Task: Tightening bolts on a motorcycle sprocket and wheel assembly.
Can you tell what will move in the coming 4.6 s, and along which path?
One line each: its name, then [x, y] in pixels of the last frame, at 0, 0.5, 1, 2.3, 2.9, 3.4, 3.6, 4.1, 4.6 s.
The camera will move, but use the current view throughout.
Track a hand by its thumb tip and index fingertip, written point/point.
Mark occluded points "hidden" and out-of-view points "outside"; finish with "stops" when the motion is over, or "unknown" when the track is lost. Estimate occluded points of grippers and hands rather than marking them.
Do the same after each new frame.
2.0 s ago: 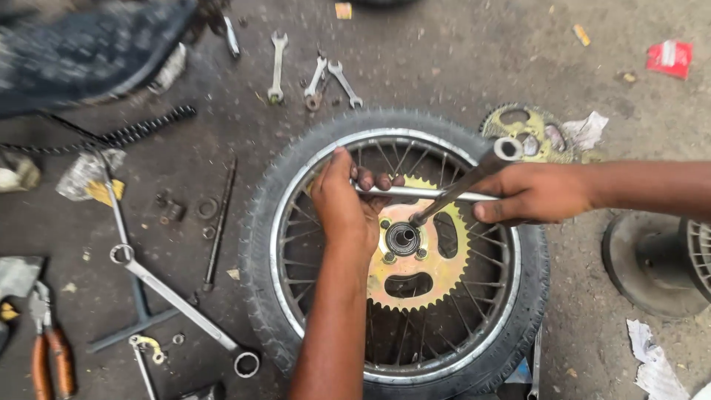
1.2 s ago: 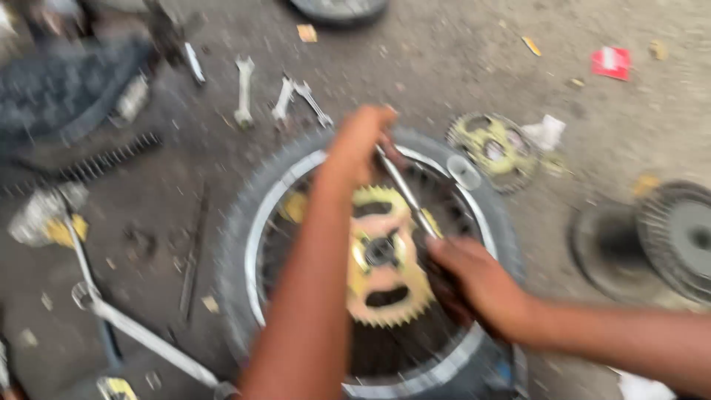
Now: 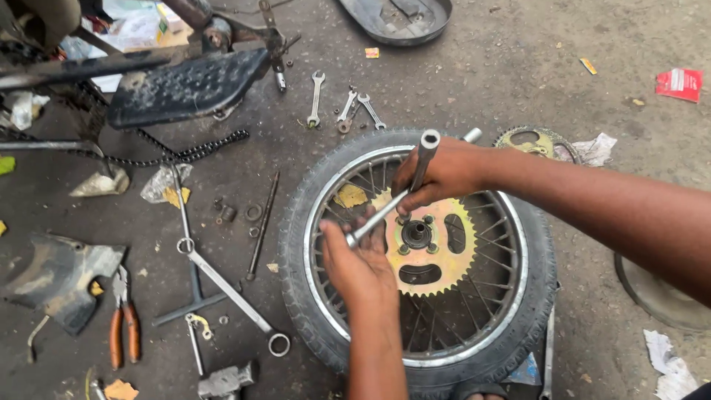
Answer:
T-handle socket wrench: [413, 189] [409, 186] [384, 194] [408, 189] [407, 291] outside outside outside outside
left hand: [320, 224]/[343, 227] [319, 222]/[338, 225] [320, 253]/[337, 246] [327, 213]/[337, 216] [276, 217]/[275, 213] [166, 318]/[144, 277] [132, 321]/[107, 267] [259, 267]/[316, 278] outside
right hand: [403, 213]/[404, 202] [425, 197]/[418, 178] [402, 189]/[396, 163] [415, 195]/[427, 176] [425, 322]/[416, 289] outside outside [482, 344]/[474, 275] [382, 359]/[379, 343]

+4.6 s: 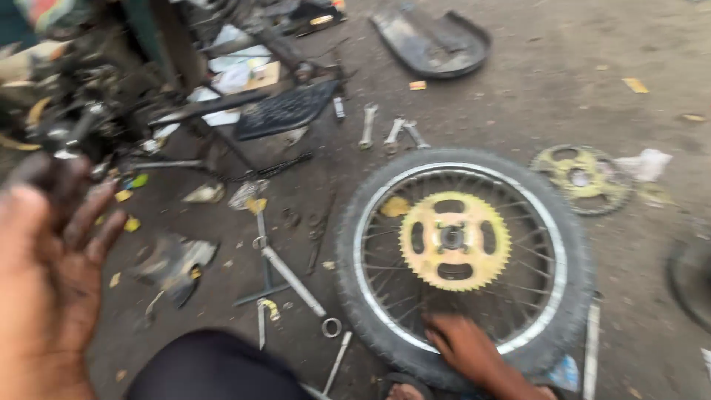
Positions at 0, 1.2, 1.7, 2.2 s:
slim steel chisel: hidden hidden [138, 215] [381, 214]
right hand: [432, 335]/[430, 323] [433, 335]/[442, 329] [450, 349]/[453, 343] [453, 372]/[456, 350]

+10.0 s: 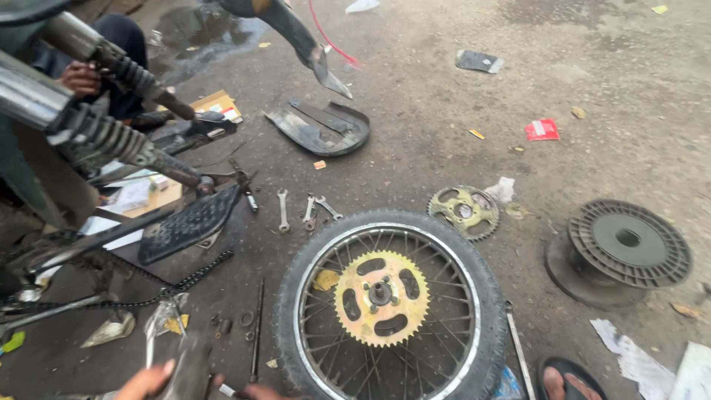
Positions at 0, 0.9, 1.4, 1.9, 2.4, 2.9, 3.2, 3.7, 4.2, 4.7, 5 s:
steel hammer: [187, 372] [483, 353] [496, 335] [497, 342] [504, 339] [539, 327] [633, 299] [572, 297] [554, 311] [560, 314] [552, 307]
slim steel chisel: hidden [392, 398] [429, 365] [460, 287] [452, 288] [458, 290] [454, 289] [458, 289] [453, 289] [448, 284] [449, 285]
left hand: [162, 354]/[179, 374] outside/[379, 390] [467, 355]/[443, 360] [487, 288]/[478, 287] [477, 284]/[468, 283] [477, 285]/[467, 285] [475, 287]/[466, 287] [475, 296]/[466, 293] [470, 287]/[462, 286] [467, 285]/[457, 282] [468, 283]/[459, 281]

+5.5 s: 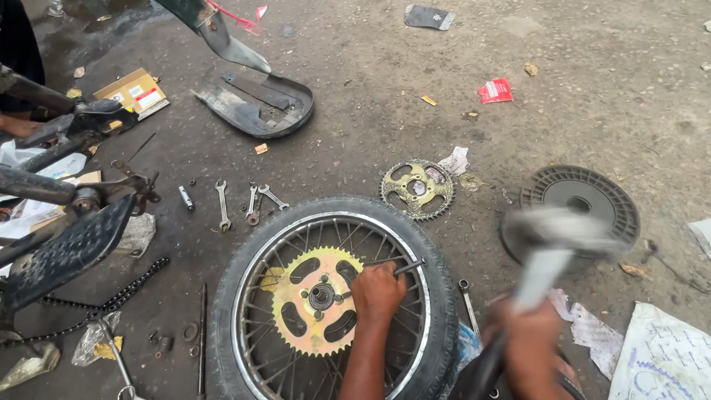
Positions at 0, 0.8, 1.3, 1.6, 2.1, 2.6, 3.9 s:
steel hammer: [533, 287] [482, 297] [471, 298] [462, 301] [448, 315] [476, 296] [468, 288]
slim steel chisel: [383, 279] [374, 281] [371, 277] [370, 279] [356, 282] [371, 285] [377, 274]
left hand: [401, 274]/[392, 272] [397, 269]/[386, 274] [392, 266]/[384, 269] [390, 268]/[383, 269] [378, 255]/[369, 256] [395, 273]/[386, 274] [396, 267]/[388, 267]
right hand: [515, 294]/[542, 277] [464, 311]/[470, 286] [454, 315]/[465, 283] [452, 321]/[461, 285] [446, 332]/[457, 305] [459, 318]/[464, 293] [450, 309]/[460, 275]

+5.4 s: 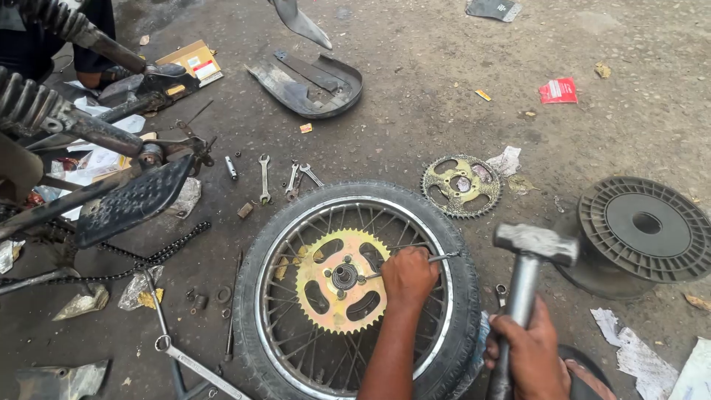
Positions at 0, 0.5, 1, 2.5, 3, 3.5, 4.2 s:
steel hammer: [520, 302] [527, 293] [486, 314] [512, 142] [501, 190] [495, 251] [488, 263]
slim steel chisel: [412, 266] [410, 264] [405, 256] [381, 217] [393, 214] [447, 325] [418, 286]
left hand: [432, 259]/[424, 260] [430, 255]/[422, 257] [429, 245]/[418, 245] [396, 200]/[390, 212] [403, 205]/[393, 212] [451, 330]/[437, 322] [434, 291]/[419, 294]
right hand: [496, 318]/[513, 294] [499, 313]/[516, 282] [470, 339]/[482, 304] [487, 153]/[488, 129] [482, 201]/[484, 179] [482, 260]/[489, 238] [475, 271]/[478, 248]

